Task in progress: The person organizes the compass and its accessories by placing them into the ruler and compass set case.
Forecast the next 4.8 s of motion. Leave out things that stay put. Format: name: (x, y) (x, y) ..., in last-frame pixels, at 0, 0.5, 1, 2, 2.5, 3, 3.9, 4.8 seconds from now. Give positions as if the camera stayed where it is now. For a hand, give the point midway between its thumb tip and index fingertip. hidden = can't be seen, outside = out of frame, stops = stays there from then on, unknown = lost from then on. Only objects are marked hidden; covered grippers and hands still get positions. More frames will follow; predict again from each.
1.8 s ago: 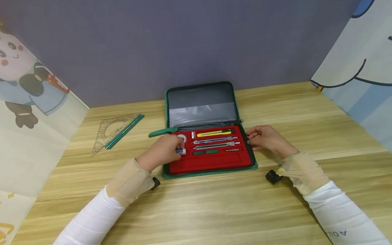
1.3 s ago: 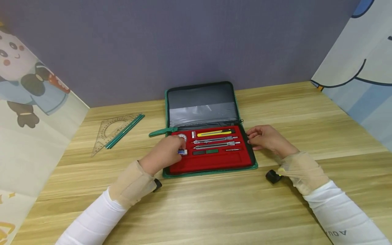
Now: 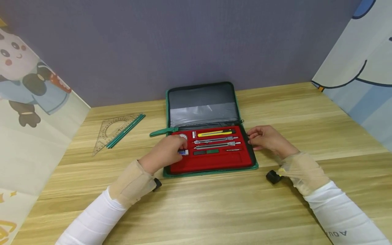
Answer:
green pencil: (127, 132) (127, 132) (127, 132) (130, 130) (133, 133) (153, 132) (203, 158) (212, 164)
left hand: (183, 153) (167, 141) (139, 133) (124, 137) (130, 136) (149, 136) (197, 160) (206, 165)

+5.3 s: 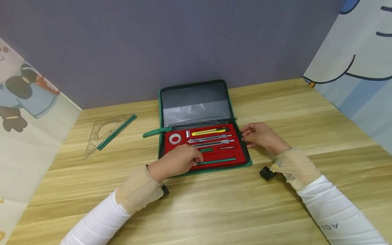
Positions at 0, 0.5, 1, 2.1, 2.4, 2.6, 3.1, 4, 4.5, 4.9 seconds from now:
green pencil: (118, 133) (118, 133) (118, 133) (118, 133) (121, 132) (121, 132) (129, 131) (177, 136) (194, 153) (203, 158)
left hand: (202, 165) (197, 161) (154, 141) (114, 134) (115, 135) (116, 135) (127, 132) (170, 139) (190, 154) (199, 159)

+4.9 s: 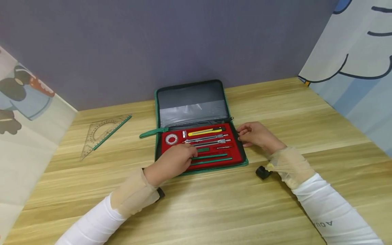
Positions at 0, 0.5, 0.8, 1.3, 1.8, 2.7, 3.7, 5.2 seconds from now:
green pencil: (112, 133) (112, 133) (112, 133) (112, 133) (112, 133) (112, 133) (117, 133) (190, 151)
left hand: (195, 159) (199, 162) (198, 162) (191, 157) (154, 137) (108, 138) (113, 137) (181, 154)

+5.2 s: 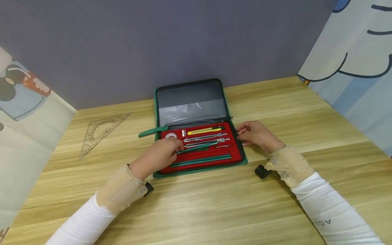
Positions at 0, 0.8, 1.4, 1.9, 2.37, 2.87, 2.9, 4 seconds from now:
green pencil: (189, 150) (199, 157) stops
left hand: (180, 153) (190, 158) (190, 159) (191, 159) (191, 159) (190, 158) (190, 158) (141, 140)

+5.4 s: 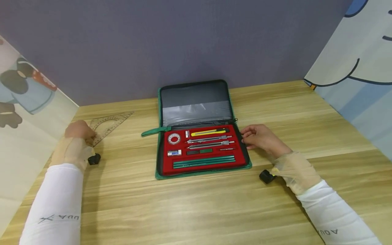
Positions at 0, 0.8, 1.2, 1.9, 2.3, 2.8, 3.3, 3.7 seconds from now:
clear triangle ruler: (103, 127) (101, 131) (99, 128) (96, 124) (111, 112) (136, 89) (163, 80) (173, 76)
right hand: (245, 136) (245, 137) (245, 137) (248, 130) (244, 117) (235, 105) (236, 96) (238, 95)

